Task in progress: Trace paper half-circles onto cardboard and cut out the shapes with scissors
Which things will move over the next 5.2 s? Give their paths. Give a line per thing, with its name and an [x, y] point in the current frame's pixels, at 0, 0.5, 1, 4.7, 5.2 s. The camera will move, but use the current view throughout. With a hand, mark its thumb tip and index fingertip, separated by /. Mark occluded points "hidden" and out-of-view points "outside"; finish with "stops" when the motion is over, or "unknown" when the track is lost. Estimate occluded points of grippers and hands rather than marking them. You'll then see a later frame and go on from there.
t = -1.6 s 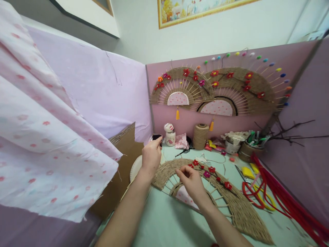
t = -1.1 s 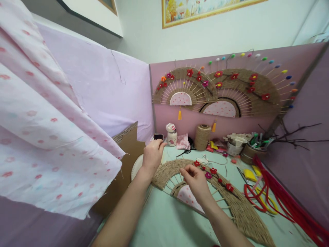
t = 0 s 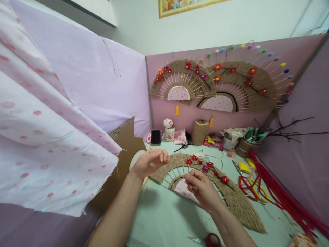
thin wire hook: [177, 168] [178, 170] [171, 162] [129, 64] [129, 64]
left hand: [162, 154]/[161, 162] [163, 160]/[168, 161] [158, 144]/[161, 142] unknown
right hand: [186, 174]/[191, 181] [187, 176]/[193, 184] [177, 169]/[180, 177] [144, 113]/[147, 116] [114, 77]/[118, 78]

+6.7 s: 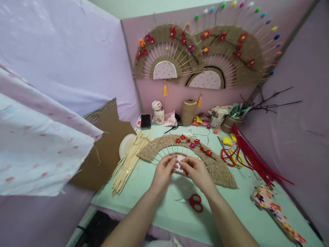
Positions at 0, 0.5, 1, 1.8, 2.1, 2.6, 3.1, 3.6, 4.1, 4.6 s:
thin wire hook: [177, 160] [178, 159] [175, 155] [178, 156] [178, 154] [173, 151] [173, 153] [166, 145] [167, 144] [157, 134]
left hand: [174, 157]/[175, 158] [176, 152]/[177, 157] [176, 150]/[176, 155] [178, 151]/[178, 158] [176, 151]/[177, 157] [171, 148]/[172, 153] [171, 146]/[171, 152] [159, 134]/[156, 126] [159, 128]/[161, 128] [149, 116]/[151, 115]
right hand: [180, 162]/[182, 167] [186, 161]/[182, 164] [183, 162]/[180, 158] [182, 160]/[182, 161] [182, 155]/[183, 160] [184, 154]/[179, 154] [175, 156]/[177, 157] [177, 154]/[178, 155] [174, 157]/[176, 158] [163, 147]/[166, 148]

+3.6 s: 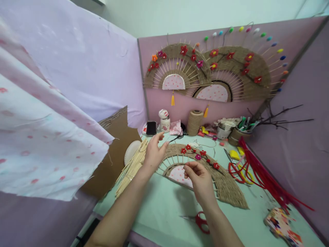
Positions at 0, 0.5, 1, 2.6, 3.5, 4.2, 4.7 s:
woven jute fan with red flowers: [189, 158] [189, 158] [189, 158] [189, 158] [189, 158] [189, 158] [196, 161]
thin wire hook: [176, 155] [177, 155] [168, 143] [75, 41] [86, 48] stops
left hand: [168, 144]/[166, 135] [168, 137]/[170, 137] [161, 126]/[161, 124] [144, 166]/[147, 170] [147, 147]/[149, 150] [161, 188]/[159, 182] [180, 172]/[178, 170]
right hand: [186, 165]/[187, 166] [183, 168]/[185, 169] [173, 157]/[175, 159] [81, 60]/[87, 63] [117, 48]/[120, 51] [216, 193]/[215, 189] [217, 205]/[215, 203]

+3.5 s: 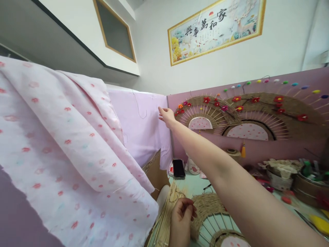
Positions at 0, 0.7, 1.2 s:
woven jute fan with red flowers: [218, 213] [218, 213] outside
thin wire hook: [156, 106] [162, 106] [162, 106]
left hand: [193, 202]/[193, 204] outside outside/[237, 245]
right hand: [160, 106]/[160, 107] outside outside

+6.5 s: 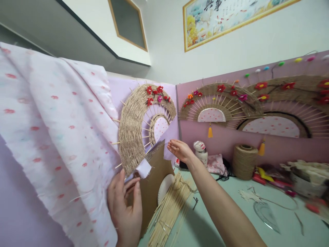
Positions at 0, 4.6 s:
woven jute fan with red flowers: [147, 118] [138, 113]
left hand: [138, 184]/[123, 171] [150, 135]/[153, 136]

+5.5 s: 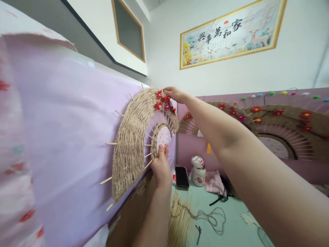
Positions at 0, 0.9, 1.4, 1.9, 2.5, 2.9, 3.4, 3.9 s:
right hand: [163, 92]/[160, 94] [168, 95]/[167, 90] [170, 92]/[169, 90] [166, 95]/[166, 96] [170, 94]/[166, 93] [182, 103]/[176, 99] [154, 87]/[146, 79] [143, 82]/[141, 83]

